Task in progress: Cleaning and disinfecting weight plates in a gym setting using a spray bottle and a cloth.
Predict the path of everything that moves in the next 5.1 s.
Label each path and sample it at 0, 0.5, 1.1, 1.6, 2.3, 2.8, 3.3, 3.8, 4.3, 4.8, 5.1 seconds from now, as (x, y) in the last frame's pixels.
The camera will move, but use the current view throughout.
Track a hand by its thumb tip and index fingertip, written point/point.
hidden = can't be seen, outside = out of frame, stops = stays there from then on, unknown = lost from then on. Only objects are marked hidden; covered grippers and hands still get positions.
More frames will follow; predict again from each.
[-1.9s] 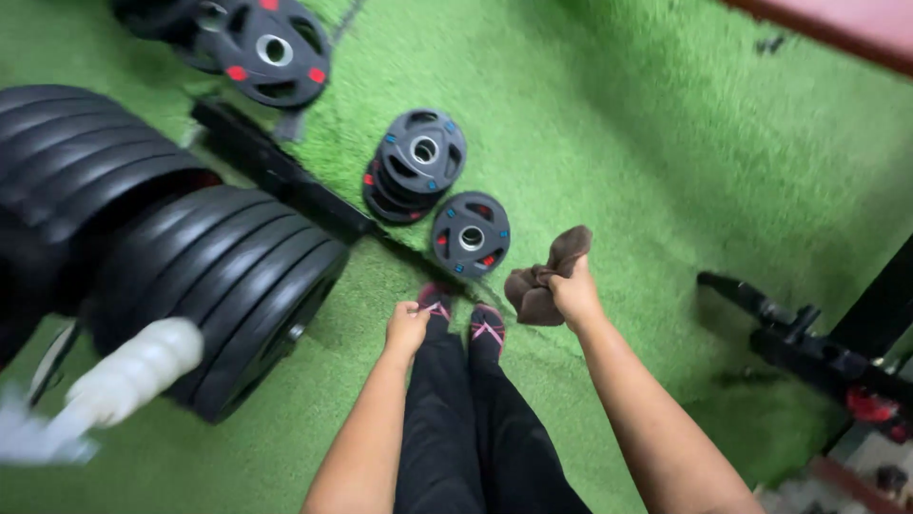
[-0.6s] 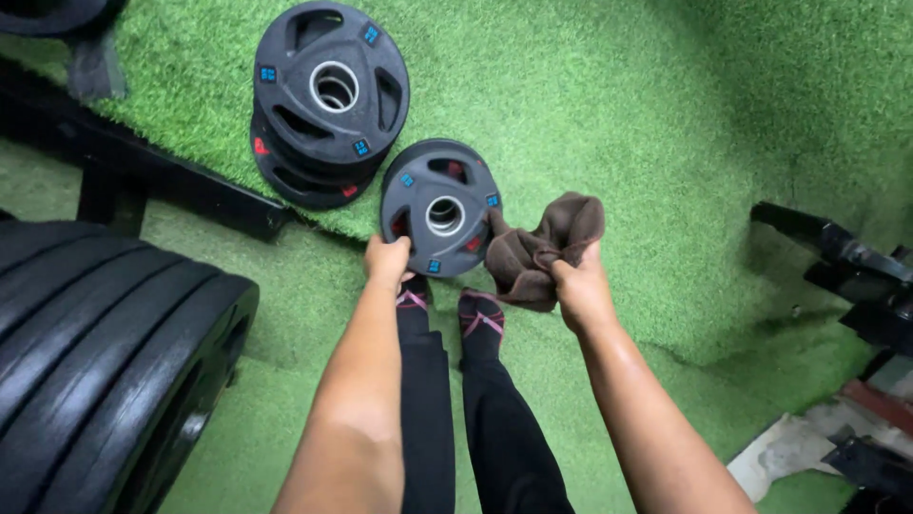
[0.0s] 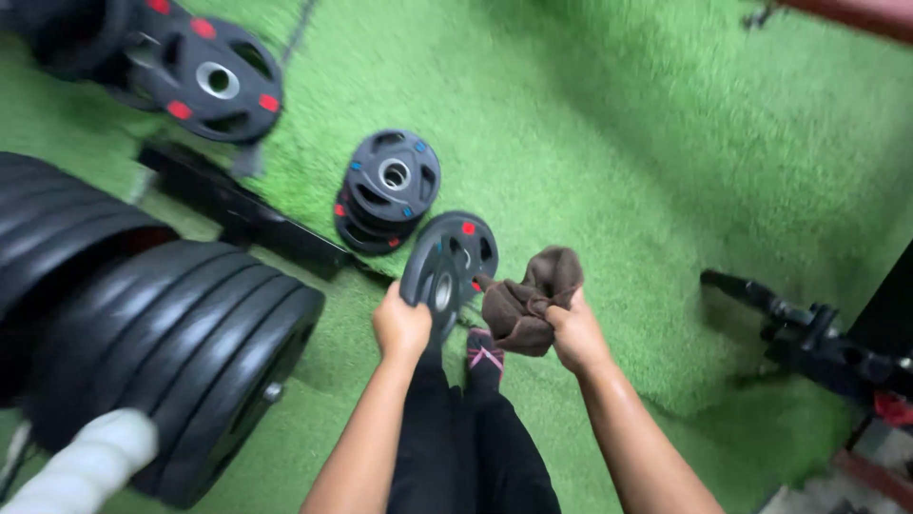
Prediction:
black weight plate with blue markings: (439, 288) (323, 466) hidden hidden hidden hidden hidden hidden hidden hidden hidden
brown cloth: (529, 303) (431, 342) outside hidden hidden hidden hidden hidden hidden hidden hidden
left hand: (415, 299)/(408, 283) outside/(181, 481) unknown
right hand: (535, 307)/(554, 253) (419, 286)/(395, 292) unknown

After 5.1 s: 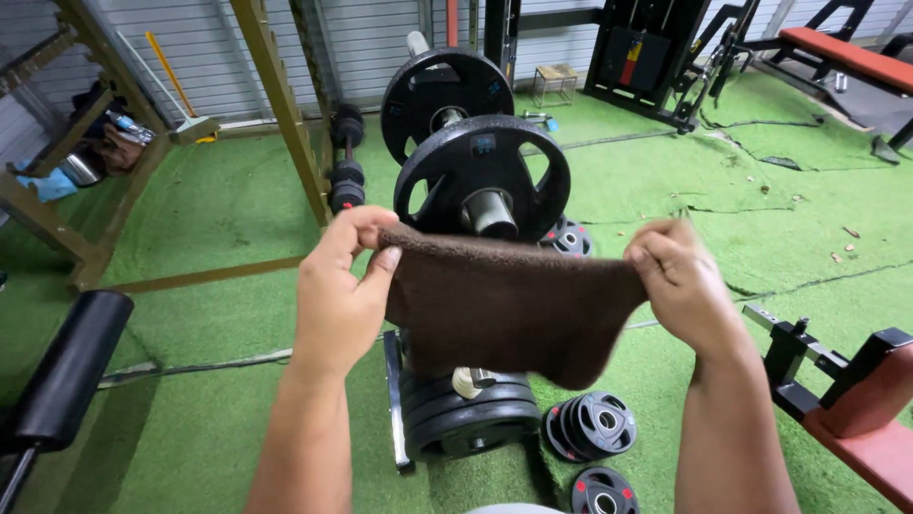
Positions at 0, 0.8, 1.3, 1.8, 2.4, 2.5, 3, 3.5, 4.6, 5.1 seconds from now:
black weight plate with blue markings: (482, 203) (501, 201) (501, 228) (508, 217) (490, 200) (487, 201) (479, 216) (491, 200) (476, 180) (460, 189)
brown cloth: (506, 307) (711, 226) (563, 174) (595, 163) (571, 217) (573, 194) (548, 168) (576, 198) (530, 214) (525, 205)
left hand: (394, 249)/(384, 219) (467, 168)/(444, 130) (502, 208)/(491, 194) (492, 214)/(476, 189) (448, 209)/(437, 177) (448, 207)/(438, 176) (446, 222)/(435, 186) (448, 204)/(434, 177) (470, 197)/(467, 119) (463, 213)/(446, 144)
right hand: (638, 246)/(632, 246) (686, 203)/(705, 170) (530, 176)/(549, 124) (599, 163)/(582, 146) (530, 155)/(536, 130) (526, 153)/(530, 130) (517, 129)/(510, 120) (543, 160)/(546, 141) (482, 206)/(486, 186) (464, 228)/(472, 172)

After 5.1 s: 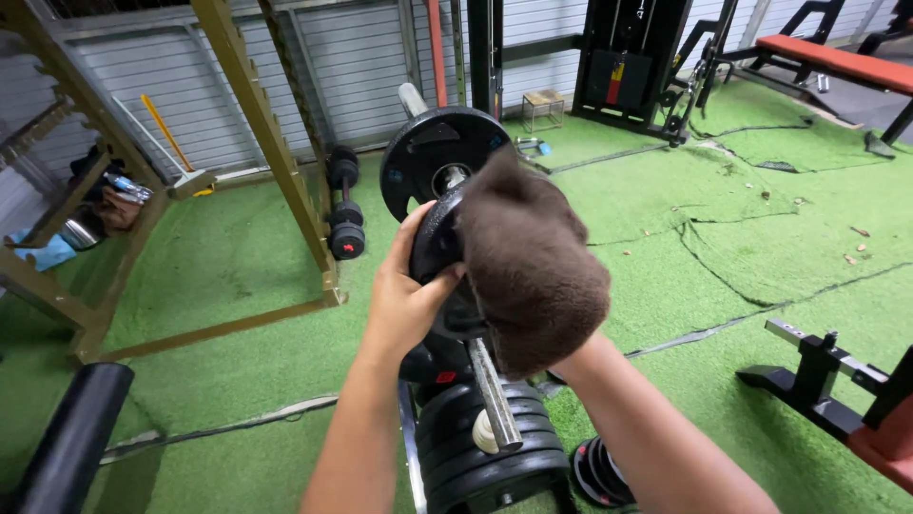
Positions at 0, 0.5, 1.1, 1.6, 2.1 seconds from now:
black weight plate with blue markings: (456, 254) (488, 255) (482, 252) (477, 249) (465, 270)
brown cloth: (528, 264) (572, 233) (566, 266) (551, 274) (491, 215)
left hand: (461, 275)/(437, 205) (456, 266)/(419, 203) (442, 264)/(407, 210) (440, 262)/(407, 203) (449, 262)/(424, 196)
right hand: (464, 294)/(467, 233) (536, 197)/(540, 185) (527, 256)/(537, 230) (516, 251)/(525, 212) (475, 232)/(467, 161)

